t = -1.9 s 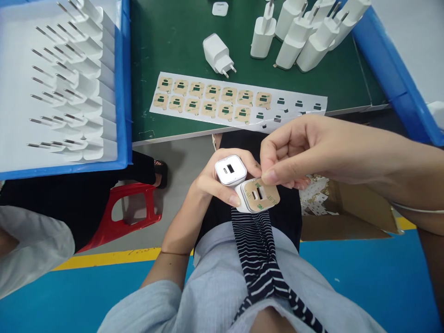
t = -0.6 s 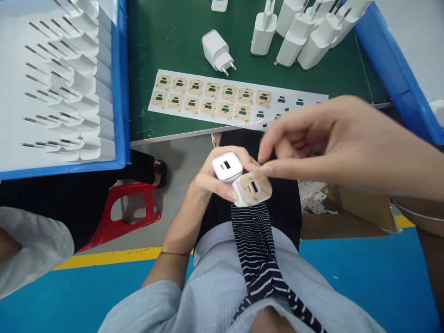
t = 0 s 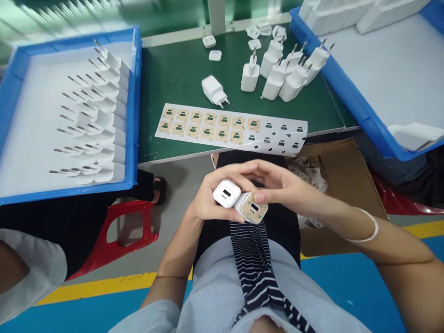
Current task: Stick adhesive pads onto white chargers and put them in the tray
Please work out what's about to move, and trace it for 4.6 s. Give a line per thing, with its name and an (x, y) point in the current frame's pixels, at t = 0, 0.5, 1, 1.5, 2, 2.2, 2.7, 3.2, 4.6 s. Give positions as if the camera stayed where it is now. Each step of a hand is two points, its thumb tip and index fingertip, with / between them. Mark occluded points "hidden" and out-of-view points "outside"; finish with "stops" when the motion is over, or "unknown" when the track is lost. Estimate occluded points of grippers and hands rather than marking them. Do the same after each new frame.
white charger: (248, 206) (240, 166) (225, 120) (247, 95) (244, 90) stops
white charger: (226, 194) (217, 161) (208, 142) (198, 152) (239, 171) (245, 173) (241, 172) (238, 161) (241, 173)
tan adhesive pad: (254, 125) (254, 125) (254, 125) (254, 125) (261, 121) (264, 120) (273, 116) (277, 142) (249, 173)
white sheet of adhesive pads: (231, 129) (231, 129) (231, 129) (231, 129) (224, 131) (225, 137) (228, 137) (233, 132) (233, 132)
left hand: (248, 228)/(257, 174) (246, 163)/(230, 150) (226, 115)/(225, 119) (224, 158)/(212, 141) (234, 174)/(249, 146) (235, 176)/(253, 148) (231, 173)/(253, 147) (259, 167)/(249, 135) (255, 194)/(253, 159)
right hand: (252, 201)/(238, 174) (243, 183)/(242, 148) (232, 142)/(221, 114) (257, 94)/(240, 84) (258, 139)/(253, 133) (265, 143)/(259, 139) (280, 116)/(282, 117) (287, 138)/(293, 135) (256, 170)/(263, 171)

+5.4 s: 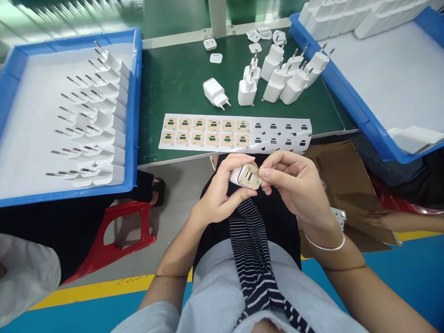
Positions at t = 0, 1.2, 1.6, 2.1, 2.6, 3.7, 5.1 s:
white charger: (243, 176) (234, 181) (232, 181) (233, 183) (236, 183) (317, 105) (335, 95)
white charger: (215, 93) (215, 93) (215, 93) (215, 93) (215, 93) (215, 93) (235, 157)
tan adhesive pad: (250, 176) (236, 182) (233, 182) (234, 185) (236, 183) hidden hidden
left hand: (258, 196)/(256, 163) (249, 197)/(246, 175) (231, 181)/(244, 173) (234, 183)/(243, 175) (241, 187)/(248, 176) (231, 125)/(227, 102) (239, 167)/(238, 145)
right hand: (257, 173)/(265, 175) (241, 174)/(252, 169) (240, 178)/(251, 176) (240, 176)/(254, 173) (245, 177)/(260, 176) (306, 122)/(320, 85) (249, 143)/(251, 146)

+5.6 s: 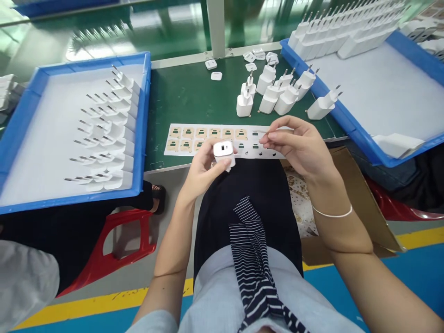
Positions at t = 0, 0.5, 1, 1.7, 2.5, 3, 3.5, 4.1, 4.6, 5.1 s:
white charger: (223, 154) (232, 172) (239, 181) (238, 183) (240, 183) (238, 191) (239, 187) (222, 148) (210, 119) (201, 98)
tan adhesive pad: (264, 141) (258, 154) (246, 182) (243, 183) (246, 183) (243, 194) (239, 184) (227, 140) hidden hidden
left hand: (233, 163)/(229, 149) (244, 190)/(237, 163) (238, 195)/(250, 173) (236, 196)/(250, 176) (242, 196)/(253, 176) (241, 182)/(244, 187) (253, 181)/(251, 187) (229, 140)/(222, 134) (228, 107)/(214, 99) (216, 112)/(199, 98)
right hand: (266, 137)/(271, 133) (258, 159)/(264, 158) (248, 177)/(258, 186) (247, 181)/(257, 189) (245, 184)/(260, 187) (243, 193)/(256, 195) (258, 171)/(277, 186) (304, 126)/(309, 134) (293, 133)/(296, 139) (345, 14)/outside

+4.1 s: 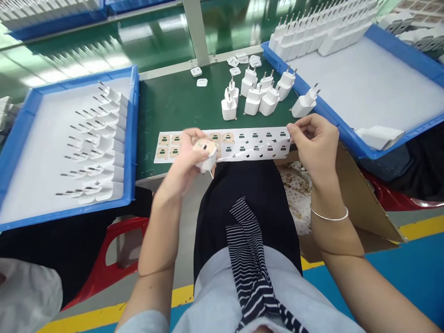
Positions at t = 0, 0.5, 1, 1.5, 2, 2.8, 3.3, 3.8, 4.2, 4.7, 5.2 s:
white charger: (206, 154) (195, 127) (187, 110) stops
bunch of white chargers: (343, 39) (343, 39) (336, 32) (329, 35) (351, 13) (133, 101) (163, 105) (174, 97) stops
white charger: (379, 137) (379, 137) (379, 137) (379, 137) (379, 137) (379, 137) (379, 137) (379, 137) (373, 86) (374, 124) (373, 127)
left hand: (210, 147)/(205, 140) (213, 112)/(199, 106) (199, 120)/(183, 106) (198, 144)/(193, 130) (199, 143)/(194, 132) (161, 132)/(118, 102) (174, 117)/(166, 106) (168, 117)/(137, 82) (177, 119)/(161, 86) (181, 123)/(170, 84) (180, 123)/(164, 82)
right hand: (287, 126)/(292, 133) (275, 133)/(279, 139) (317, 15)/outside (307, 32)/outside (337, 10)/outside (149, 117)/(128, 67) (169, 121)/(153, 72) (223, 55)/(204, 40) (364, 101)/(362, 83) (367, 133)/(367, 124) (386, 127)/(381, 118)

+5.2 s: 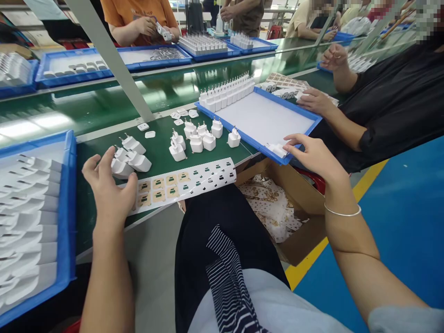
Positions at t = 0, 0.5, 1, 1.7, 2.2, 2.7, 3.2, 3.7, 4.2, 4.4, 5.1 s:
white charger: hidden (121, 171) (162, 216) (175, 228) (189, 218) (192, 217) (175, 204) (177, 226) (172, 234) stops
white charger: (279, 149) (268, 158) stops
tan adhesive pad: hidden hidden hidden hidden (191, 186) (190, 184) (193, 175) (192, 217) (182, 230) stops
white sheet of adhesive pads: (182, 184) (182, 184) (182, 184) (182, 184) (182, 184) (180, 195) (177, 192) stops
left hand: (137, 178)/(115, 149) (131, 179)/(107, 153) (161, 221)/(153, 220) (192, 228)/(185, 220) (199, 216)/(194, 210) (200, 214)/(196, 208) (192, 201)/(183, 195) (194, 236)/(182, 219) (192, 243)/(178, 224) (192, 245)/(178, 224) (194, 242)/(179, 223)
right hand: (285, 148)/(282, 142) (216, 153)/(214, 149) (170, 225)/(157, 202) (194, 189)/(189, 187) (201, 191)/(200, 191) (190, 181)/(194, 183) (195, 174)/(197, 169) (190, 215)/(194, 209) (182, 230)/(189, 222) stops

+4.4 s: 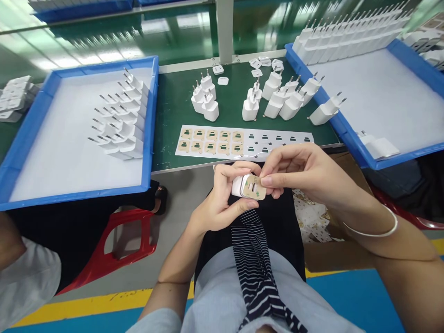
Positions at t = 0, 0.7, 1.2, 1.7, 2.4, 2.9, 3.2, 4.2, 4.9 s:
white charger: (210, 110) (210, 110) (210, 110) (210, 110) (210, 110) (210, 110) (210, 110) (217, 147) (224, 140)
white charger: (244, 186) (245, 186) (245, 184) (244, 183) (199, 133) (185, 109) stops
tan adhesive pad: hidden hidden hidden hidden hidden hidden hidden (220, 141) (230, 134)
tan adhesive pad: (237, 136) (237, 136) (237, 136) (237, 136) (237, 136) (237, 136) (237, 136) (237, 136) (246, 124)
left hand: (257, 204)/(249, 178) (258, 203)/(250, 178) (260, 210)/(251, 174) (240, 174)/(249, 179) (214, 139)/(198, 122) (201, 109)/(183, 108) (223, 119)/(213, 83) (206, 143)/(220, 139) (220, 139)/(225, 133)
right hand: (261, 188)/(262, 181) (259, 189)/(264, 181) (252, 190)/(263, 182) (246, 189)/(256, 167) (273, 145)/(271, 140) (260, 149)/(257, 148) (259, 149)/(256, 147) (243, 157)/(239, 153) (253, 127)/(253, 128)

